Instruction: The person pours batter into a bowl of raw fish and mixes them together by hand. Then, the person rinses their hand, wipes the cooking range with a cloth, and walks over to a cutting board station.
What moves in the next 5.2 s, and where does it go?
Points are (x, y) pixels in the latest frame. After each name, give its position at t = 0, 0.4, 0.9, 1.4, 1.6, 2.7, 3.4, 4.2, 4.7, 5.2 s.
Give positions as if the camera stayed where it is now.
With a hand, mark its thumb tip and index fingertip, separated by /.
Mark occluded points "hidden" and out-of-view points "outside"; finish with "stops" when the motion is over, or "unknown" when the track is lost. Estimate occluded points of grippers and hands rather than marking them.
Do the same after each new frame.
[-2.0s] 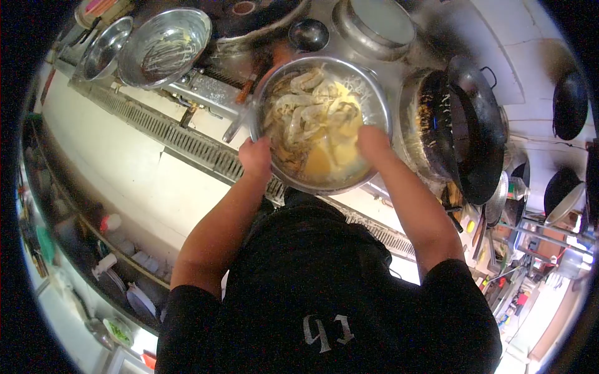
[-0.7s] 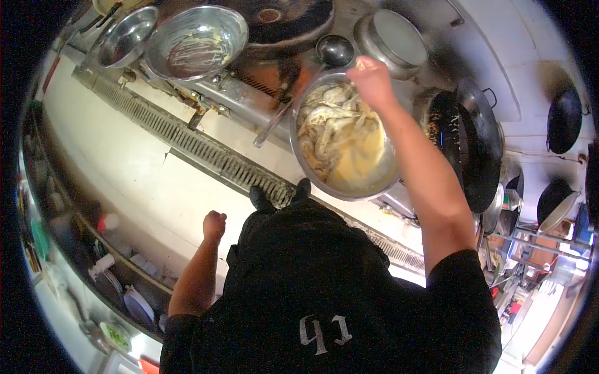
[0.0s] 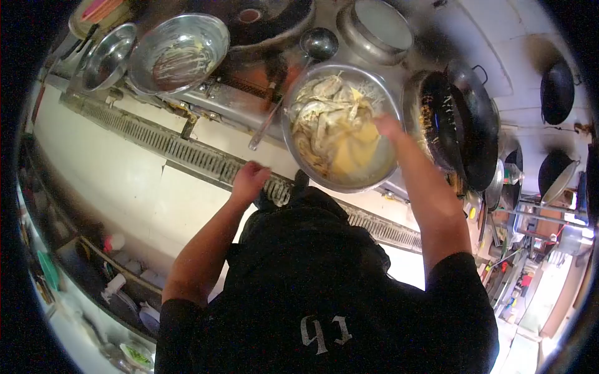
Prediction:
pile of raw seafood pieces: (323, 118) (327, 116) (328, 117) (332, 116) (330, 117) (326, 121) (337, 108) (326, 114) (334, 112) (333, 114)
left hand: (267, 170)/(261, 171) (296, 130)/(285, 134) (294, 129)/(286, 135) (295, 129)/(287, 134) (295, 129)/(287, 134) (294, 128)/(286, 134) (295, 130)/(290, 136) (293, 131)/(289, 138) (289, 128)/(292, 139) (288, 130)/(290, 140)
right hand: (369, 119)/(373, 113) (358, 112)/(362, 98) (358, 143)/(361, 132) (361, 131)/(363, 112) (357, 138)/(359, 116) (340, 157)/(338, 160) (349, 64)/(340, 74) (341, 153)/(339, 155) (331, 96)/(328, 103) (325, 74)/(331, 73)

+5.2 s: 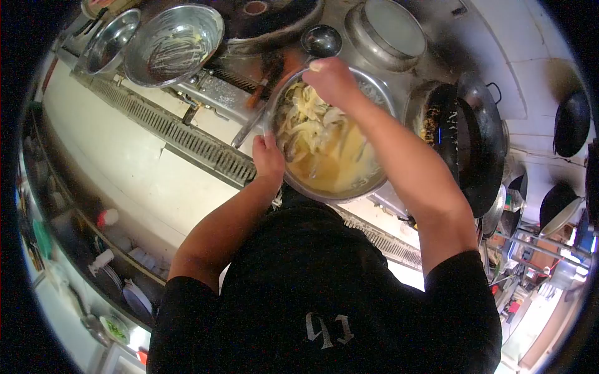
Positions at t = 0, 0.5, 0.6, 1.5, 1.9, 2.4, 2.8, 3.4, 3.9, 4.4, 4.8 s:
right hand: (308, 76)/(316, 75) (296, 85)/(303, 82) (313, 92)/(317, 86) (312, 159)/(306, 162) (297, 95)/(293, 99) (319, 87)/(326, 82) (321, 82)/(326, 71) (333, 165)/(334, 156) (312, 110)/(314, 109) (332, 77)/(335, 67) (334, 66)/(342, 54)

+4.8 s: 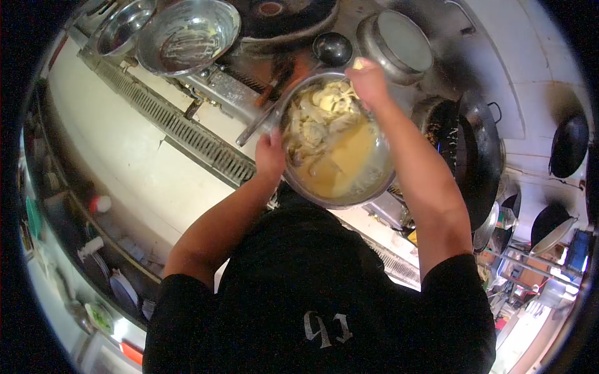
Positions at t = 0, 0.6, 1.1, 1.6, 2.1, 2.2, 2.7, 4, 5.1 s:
left hand: (276, 131)/(278, 139) (261, 159)/(256, 163) (187, 211)/(184, 213) (173, 194)/(169, 199) (164, 173)/(158, 176) (150, 163)/(147, 167) (148, 151)/(147, 152) (157, 213)/(154, 211) (224, 207)/(220, 206)
right hand: (346, 75)/(354, 63) (337, 112)/(340, 112) (337, 104)/(339, 96) (323, 121)/(327, 112) (401, 50)/(407, 47) (396, 47)/(400, 47) (399, 57)/(401, 57) (255, 87)/(262, 88) (426, 223)/(431, 220)

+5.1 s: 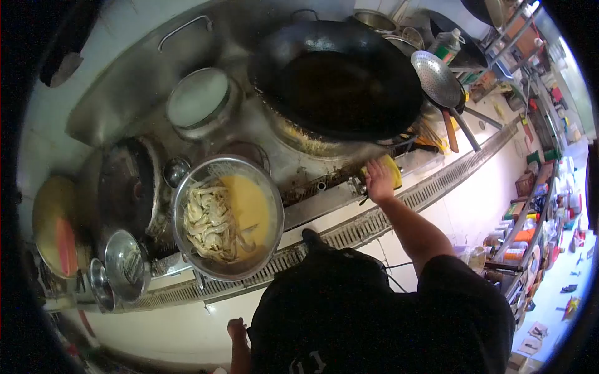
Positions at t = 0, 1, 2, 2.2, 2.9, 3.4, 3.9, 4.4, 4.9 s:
left hand: (244, 320)/(242, 322) (247, 318)/(248, 323) (259, 347)/(241, 331) (274, 350)/(256, 332) (235, 361)/(215, 334) (240, 313)/(232, 312) (266, 320)/(267, 319) (264, 333)/(267, 332) (269, 315)/(269, 312)

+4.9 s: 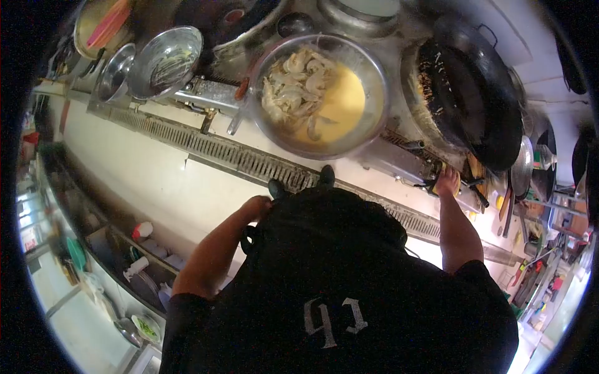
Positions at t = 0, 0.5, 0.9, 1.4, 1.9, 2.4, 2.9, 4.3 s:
left hand: (269, 209)/(268, 206) (304, 197)/(303, 190) (286, 180)/(282, 179) (265, 205)/(257, 210) (241, 207)/(238, 209) (248, 203)/(247, 201) (305, 214)/(299, 211) (485, 273)/(486, 269)
right hand: (442, 170)/(449, 166) (442, 170)/(450, 164) (442, 172)/(450, 166) (442, 172)/(450, 167) (444, 175)/(453, 171) (404, 259)/(406, 258) (409, 286)/(408, 284) (444, 334)/(442, 334)

